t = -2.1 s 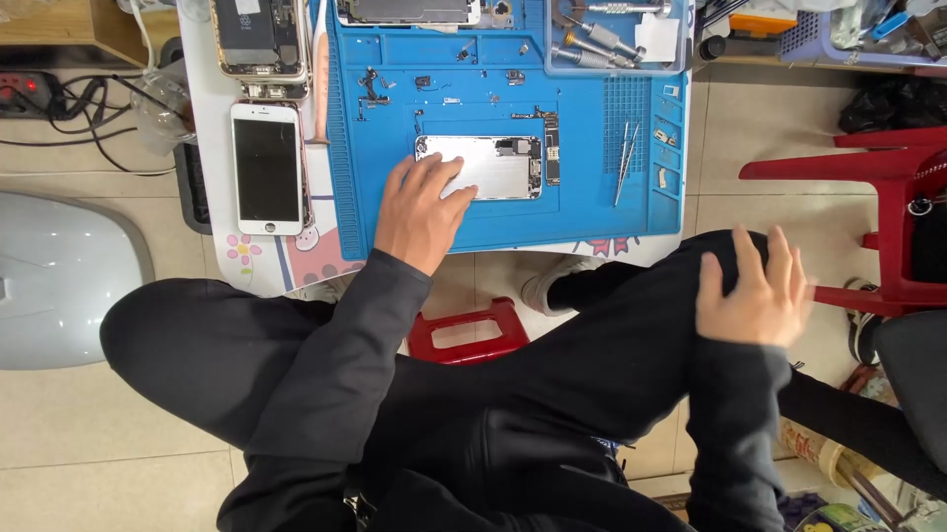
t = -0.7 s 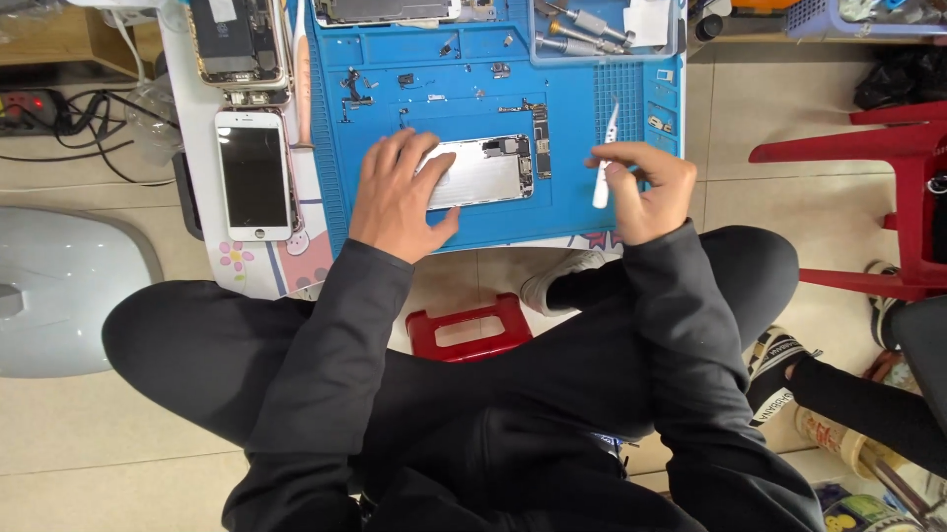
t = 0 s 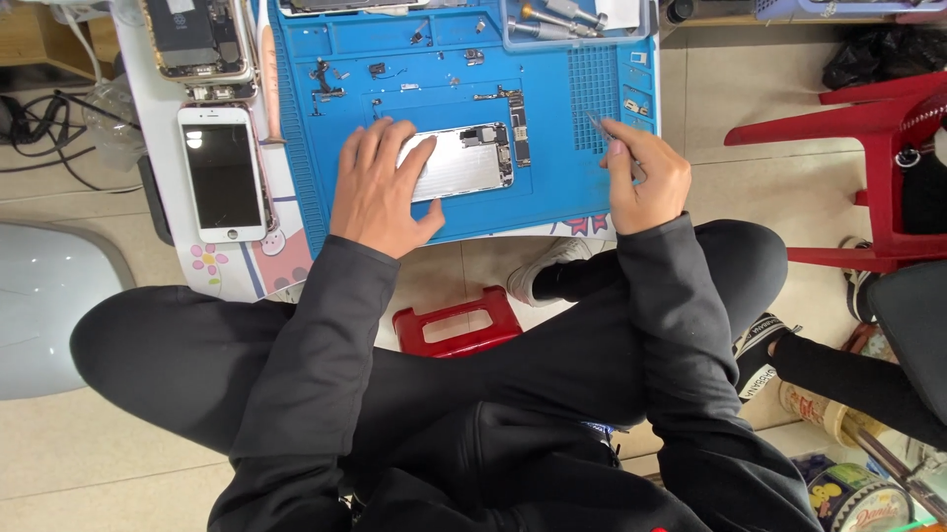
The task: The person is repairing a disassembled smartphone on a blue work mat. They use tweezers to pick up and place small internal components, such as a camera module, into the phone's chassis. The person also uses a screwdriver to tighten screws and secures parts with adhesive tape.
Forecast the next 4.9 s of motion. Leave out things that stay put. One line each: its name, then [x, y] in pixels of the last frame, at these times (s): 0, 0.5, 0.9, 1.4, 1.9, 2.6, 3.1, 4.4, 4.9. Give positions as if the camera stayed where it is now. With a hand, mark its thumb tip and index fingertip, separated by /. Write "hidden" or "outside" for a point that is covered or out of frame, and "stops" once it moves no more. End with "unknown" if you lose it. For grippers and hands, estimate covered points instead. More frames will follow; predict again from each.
metal tweezers: [610, 140] [611, 154] [602, 144] hidden hidden hidden hidden [604, 146] [531, 105]
phone logic board: [519, 127] [519, 127] [519, 127] [519, 127] [519, 131] [517, 132] [535, 139] [429, 177] [446, 188]
left hand: [432, 202]/[431, 146] [430, 202]/[422, 149] [419, 200]/[410, 146] [413, 205]/[394, 145] [399, 156]/[373, 125] [410, 162]/[379, 133] [407, 167]/[372, 137] [441, 187]/[449, 149] [446, 184]/[452, 178]
right hand: [617, 140]/[599, 126] [613, 170]/[613, 141] [594, 150]/[602, 121] [516, 170]/[507, 91] [530, 168]/[518, 92] [525, 173]/[522, 87] [535, 170]/[552, 101] [605, 161]/[619, 170] [537, 122]/[532, 118]

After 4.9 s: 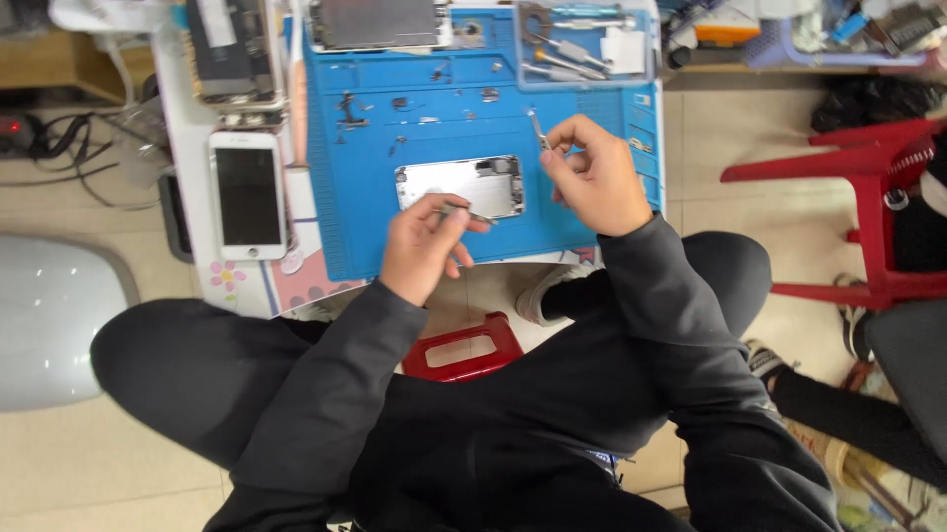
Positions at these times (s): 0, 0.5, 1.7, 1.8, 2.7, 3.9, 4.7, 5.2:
metal tweezers: [545, 142] [442, 138] [511, 216] [516, 216] [531, 197] [528, 192] stops
small black flex cable: [397, 143] [400, 141] [474, 213] stops
left hand: [463, 212]/[468, 207] [472, 215]/[481, 216] [453, 203]/[473, 218] [456, 207]/[471, 219] [471, 214]/[483, 221] [474, 210]/[468, 192] stops
right hand: [550, 157]/[545, 154] [448, 138]/[443, 135] [528, 208]/[516, 209] [533, 210]/[520, 209] [500, 211]/[498, 215] [486, 198]/[491, 205] stops

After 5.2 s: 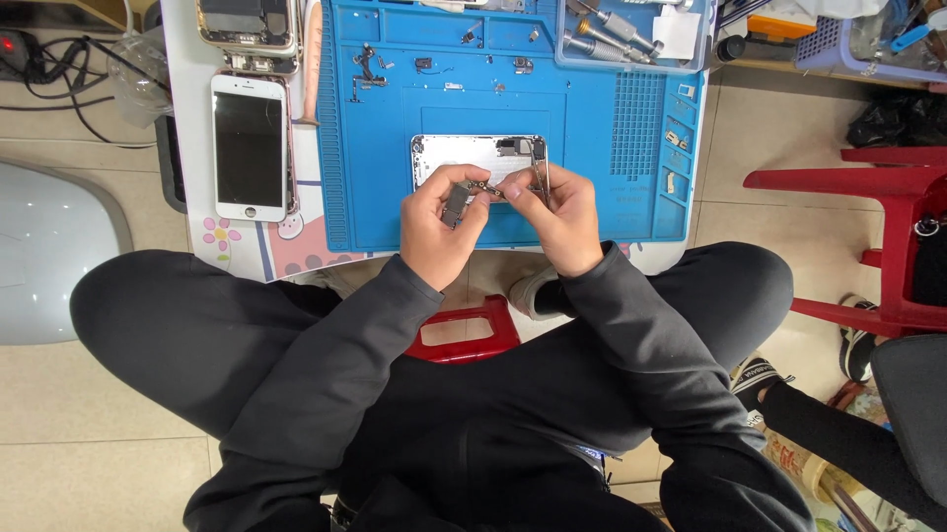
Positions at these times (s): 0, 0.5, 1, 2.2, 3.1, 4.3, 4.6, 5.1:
metal tweezers: [542, 177] [541, 179] [540, 178] [537, 180] [538, 181] [520, 208] stops
left hand: [483, 193]/[489, 174] [482, 195]/[489, 179] [481, 192]/[488, 178] [480, 189]/[487, 185] [479, 189]/[486, 188] [472, 182]/[474, 155] [477, 186]/[482, 167] [481, 187]/[485, 171]
right hand: [505, 184]/[510, 194] [503, 184]/[506, 194] [501, 185]/[505, 195] [497, 186]/[501, 198] [500, 187]/[504, 196] [500, 202]/[493, 181] [495, 205]/[491, 192] [497, 202]/[497, 194]

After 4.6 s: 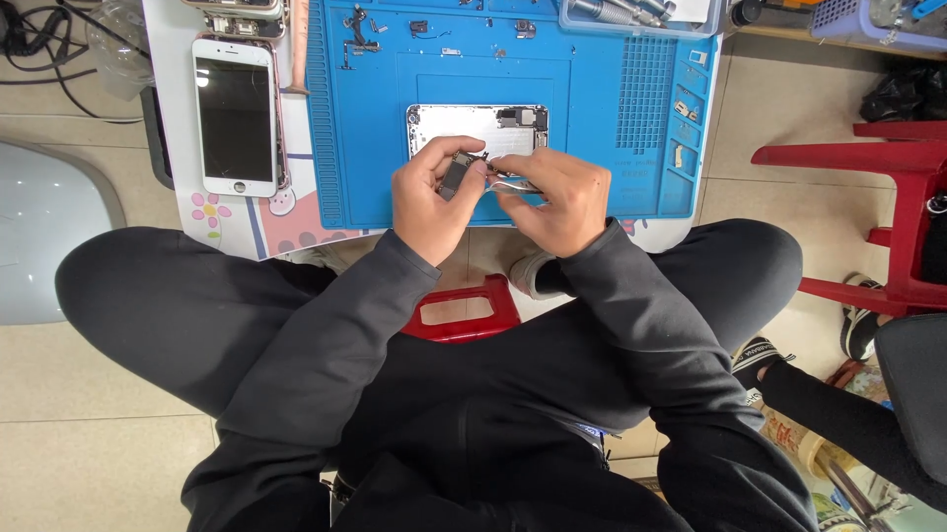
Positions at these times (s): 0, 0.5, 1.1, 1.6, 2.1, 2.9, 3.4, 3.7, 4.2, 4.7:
metal tweezers: [519, 185] [517, 182] [515, 182] [513, 185] [513, 192] [511, 196] [590, 102] [630, 114] [603, 133] [603, 133]
right hand: [496, 181]/[492, 166] [499, 177]/[499, 168] [494, 177]/[500, 170] [495, 175]/[500, 172] [499, 175]/[501, 175] [493, 178]/[495, 176] [609, 116]/[571, 104] [628, 113]/[626, 115] [574, 121]/[564, 123] [511, 161]/[501, 174]

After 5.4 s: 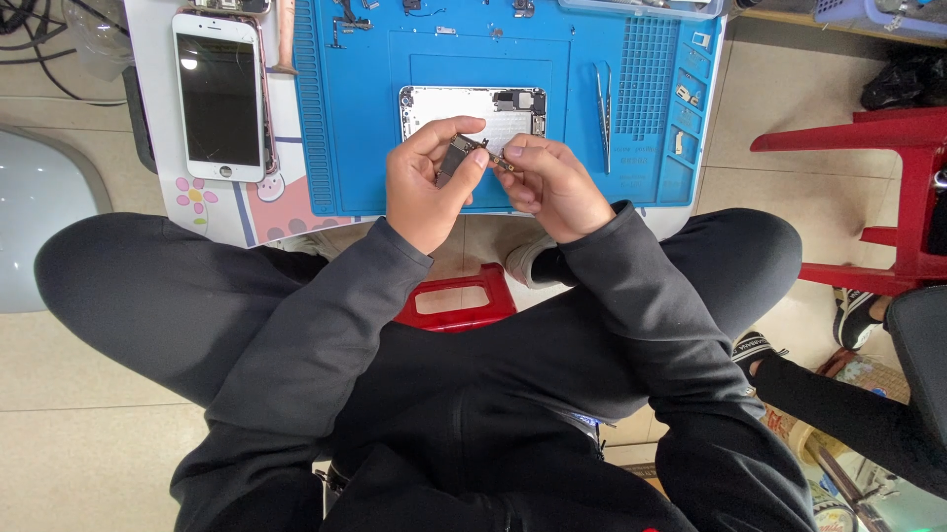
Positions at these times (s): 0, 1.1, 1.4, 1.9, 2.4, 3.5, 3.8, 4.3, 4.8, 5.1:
phone logic board: [454, 160] [448, 160] [447, 158] [471, 132] [466, 146] [450, 108] [444, 109] [441, 106] stops
small black flex cable: [500, 161] [496, 156] [501, 151] [506, 132] [473, 128] hidden hidden hidden hidden hidden
left hand: [484, 156]/[484, 126] [479, 145]/[481, 114] [475, 141]/[477, 111] [471, 142]/[477, 105] [455, 143]/[450, 125] [395, 156]/[391, 124] [400, 163]/[391, 123] stops
right hand: [506, 148]/[507, 169] [506, 144]/[504, 159] [535, 128]/[511, 152] [521, 135]/[519, 150] [496, 155]/[482, 150] [485, 110]/[486, 107] [477, 113]/[478, 108] stops

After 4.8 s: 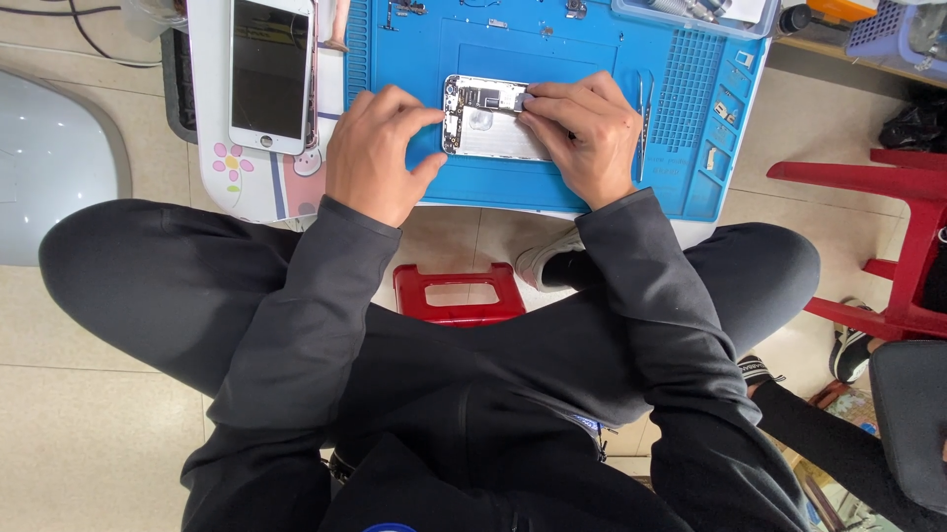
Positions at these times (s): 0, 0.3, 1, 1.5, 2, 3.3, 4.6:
phone logic board: [488, 99] [488, 97] [487, 96] [488, 95] [502, 93] [517, 97] [520, 95]
left hand: [443, 154]/[437, 117] [443, 152]/[437, 117] [445, 154]/[437, 118] [449, 153]/[438, 112] [481, 141]/[456, 61] [498, 107]/[490, 85] [504, 101]/[500, 84]
right hand: [524, 106]/[525, 102] [523, 105]/[525, 100] [521, 103]/[523, 99] [521, 103]/[522, 96] [531, 101]/[533, 100] [551, 100]/[550, 90] [553, 99]/[552, 91]

